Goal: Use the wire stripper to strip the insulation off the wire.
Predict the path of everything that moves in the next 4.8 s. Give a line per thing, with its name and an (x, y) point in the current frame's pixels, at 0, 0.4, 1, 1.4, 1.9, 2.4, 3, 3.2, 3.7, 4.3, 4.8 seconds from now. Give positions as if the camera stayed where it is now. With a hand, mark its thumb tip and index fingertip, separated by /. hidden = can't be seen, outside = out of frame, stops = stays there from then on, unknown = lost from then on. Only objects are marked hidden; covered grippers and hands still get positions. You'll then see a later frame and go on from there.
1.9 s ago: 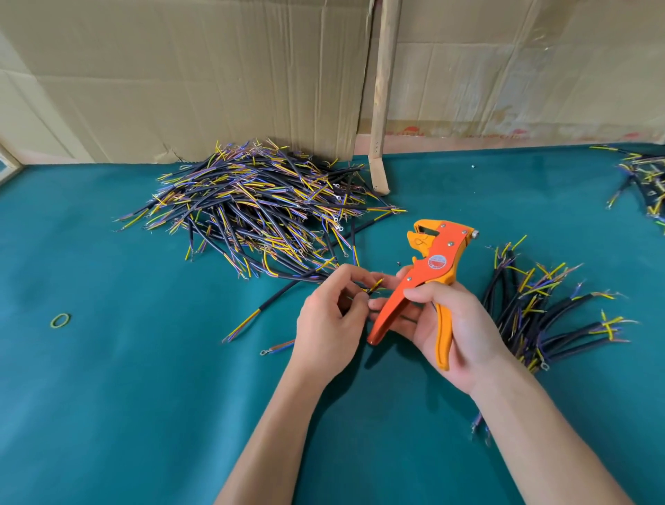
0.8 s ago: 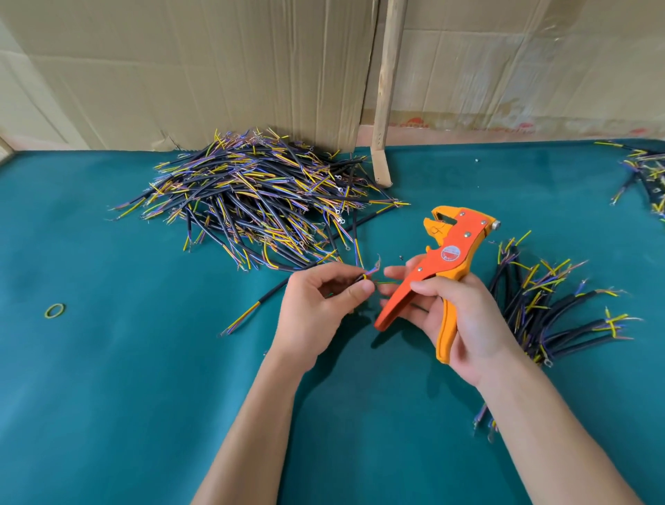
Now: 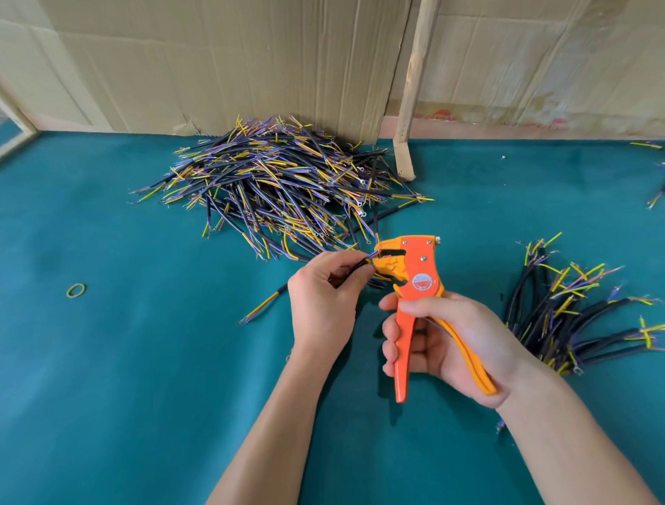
left hand: (369, 270)/(369, 262) (369, 269)/(370, 262) (367, 270)/(369, 264) (363, 264)/(372, 263) (363, 260)/(369, 260) (361, 263)/(367, 262) stops
right hand: (395, 311)/(375, 309) (392, 306)/(388, 309) (391, 304)/(391, 310) (386, 304)/(395, 311) (387, 304)/(390, 308) (387, 305)/(389, 309) (389, 310)/(389, 313) (388, 306)/(392, 314) stops

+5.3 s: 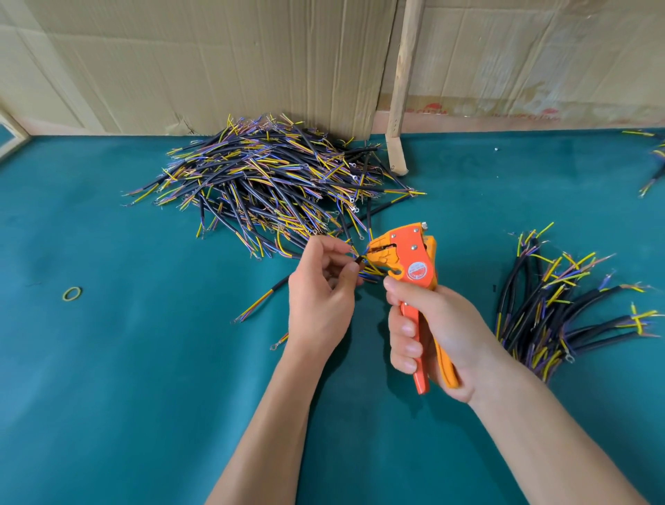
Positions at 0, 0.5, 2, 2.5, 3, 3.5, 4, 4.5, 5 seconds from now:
orange wire stripper: (417, 282) (433, 269) (408, 282) (406, 283) (412, 279) (406, 283) (406, 287) (411, 288) (413, 288)
left hand: (348, 266)/(347, 255) (347, 264)/(356, 257) (339, 257)/(360, 243) (355, 247)/(363, 252) (349, 249)/(351, 247) (358, 257)/(360, 251) (358, 267)/(364, 256) (361, 269)/(351, 261) (361, 272)/(356, 264)
right hand: (380, 283)/(396, 303) (398, 291)/(394, 286) (380, 305)/(372, 300) (377, 306)/(372, 302) (386, 302)/(375, 296) (378, 305)/(370, 300) (377, 311)/(369, 310) (380, 303)/(375, 312) (380, 301)/(379, 313)

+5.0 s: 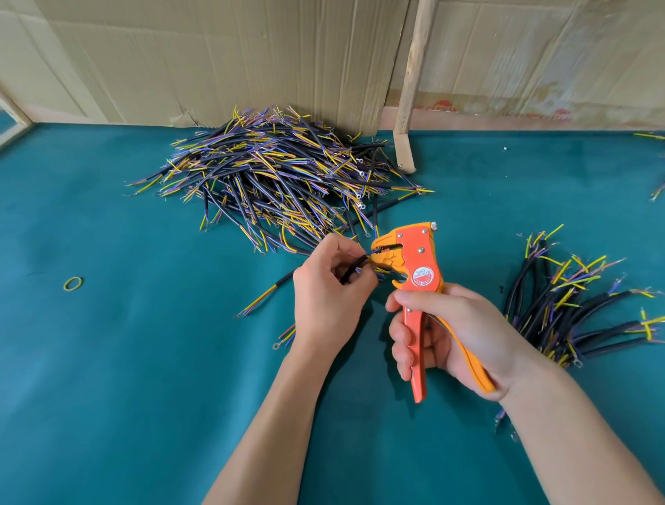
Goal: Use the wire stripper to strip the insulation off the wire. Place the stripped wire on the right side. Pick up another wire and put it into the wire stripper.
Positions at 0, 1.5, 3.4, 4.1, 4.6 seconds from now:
orange wire stripper: (421, 287) (420, 286) (505, 250) (516, 254) (483, 249)
black cable with yellow and purple leads: hidden hidden hidden (399, 235) (427, 280)
left hand: (367, 270)/(362, 261) (364, 268)/(361, 267) (439, 221)/(441, 232) (391, 250)/(390, 241) (427, 321)/(421, 303)
right hand: (388, 299)/(385, 311) (383, 289)/(394, 310) (483, 257)/(436, 248) (479, 255)/(476, 248) (471, 256)/(425, 243)

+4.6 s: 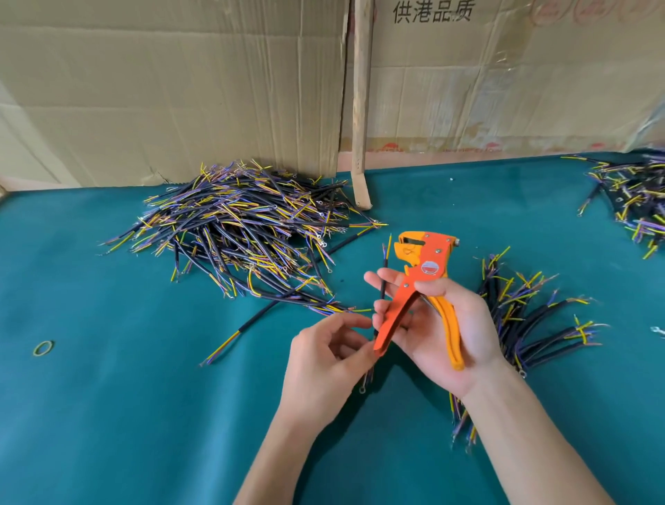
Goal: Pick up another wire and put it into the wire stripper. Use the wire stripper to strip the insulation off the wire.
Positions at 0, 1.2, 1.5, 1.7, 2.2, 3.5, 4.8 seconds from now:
orange wire stripper: (423, 278) (436, 274) (414, 279) (426, 279) (412, 284) (412, 281) (367, 313)
black cable with yellow and purple leads: (379, 310) (384, 307) (351, 310) (319, 277) (335, 282) stops
black cable with yellow and purple leads: hidden hidden hidden hidden (332, 227) (319, 320) (299, 307)
left hand: (382, 349)/(377, 332) (361, 330)/(369, 320) (345, 326)/(348, 310) (313, 280)/(320, 274) (325, 236)/(334, 237) (354, 301)/(358, 295) (315, 286)/(326, 280)
right hand: (412, 286)/(375, 276) (431, 279)/(386, 261) (407, 289)/(362, 275) (414, 289)/(379, 270) (392, 300)/(369, 282) (399, 294)/(367, 276) (341, 332)/(328, 334)

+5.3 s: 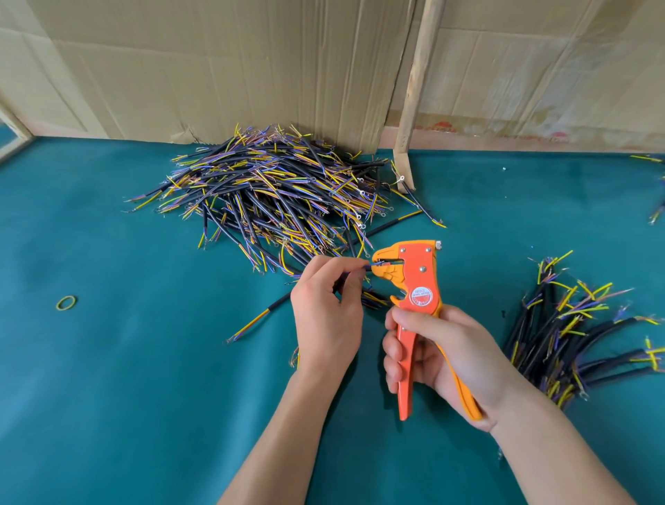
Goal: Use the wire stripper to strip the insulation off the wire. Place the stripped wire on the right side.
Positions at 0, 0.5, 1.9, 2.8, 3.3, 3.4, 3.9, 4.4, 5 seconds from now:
orange wire stripper: (419, 307) (420, 307) (428, 303) (424, 307) (425, 307) (426, 307) (440, 297) (475, 284) (527, 272)
black cable with yellow and purple leads: (337, 292) (337, 291) (338, 292) (337, 292) (337, 292) (338, 292) (338, 293) (359, 314) (367, 296)
left hand: (354, 271)/(367, 266) (353, 273)/(368, 266) (359, 268)/(365, 270) (356, 270)/(365, 271) (355, 269)/(363, 271) (355, 270)/(364, 272) (358, 269)/(367, 268) (386, 294)/(393, 295) (377, 285)/(397, 276)
right hand: (388, 317)/(383, 329) (389, 317)/(385, 332) (399, 323)/(383, 323) (387, 331)/(391, 335) (385, 325)/(395, 332) (384, 324)/(399, 336) (395, 315)/(403, 324) (442, 295)/(427, 278) (516, 271)/(482, 258)

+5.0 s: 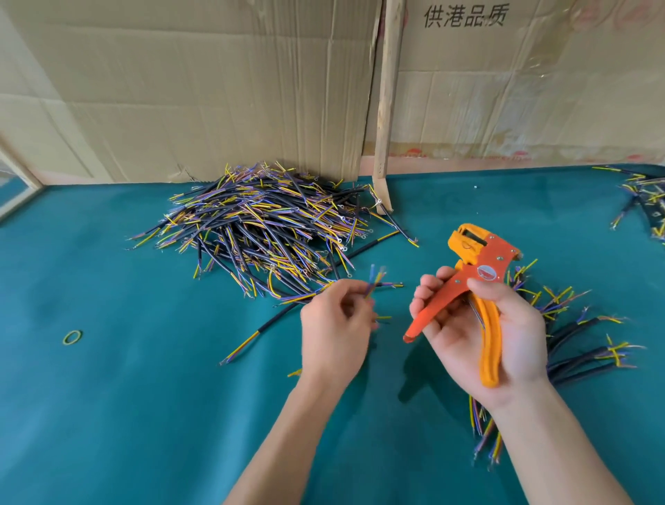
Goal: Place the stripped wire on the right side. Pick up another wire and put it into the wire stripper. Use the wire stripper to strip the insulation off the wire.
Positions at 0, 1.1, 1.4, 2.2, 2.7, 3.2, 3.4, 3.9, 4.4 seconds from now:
orange wire stripper: (476, 281) (466, 290) (442, 294) (460, 294) (458, 293) (441, 284) (447, 286) (468, 285) (458, 285)
black cable with yellow and purple leads: (335, 289) (361, 304) (363, 327) (414, 275) stops
black cable with yellow and purple leads: (361, 250) (361, 250) (361, 250) (364, 246) (362, 233) (369, 214) (361, 287) (353, 318) (350, 317)
left hand: (355, 302)/(372, 292) (372, 304)/(385, 288) (376, 328)/(381, 316) (381, 255)/(376, 262) (371, 227)/(369, 226) (379, 220)/(410, 203) (366, 289)/(394, 275) (380, 300)/(384, 313) (374, 300)/(381, 305)
right hand: (466, 281)/(439, 271) (436, 296)/(431, 287) (418, 307)/(411, 291) (430, 300)/(429, 294) (425, 297)/(423, 293) (421, 295)/(402, 284) (432, 292)/(408, 282) (449, 290)/(432, 273) (437, 295)/(420, 278)

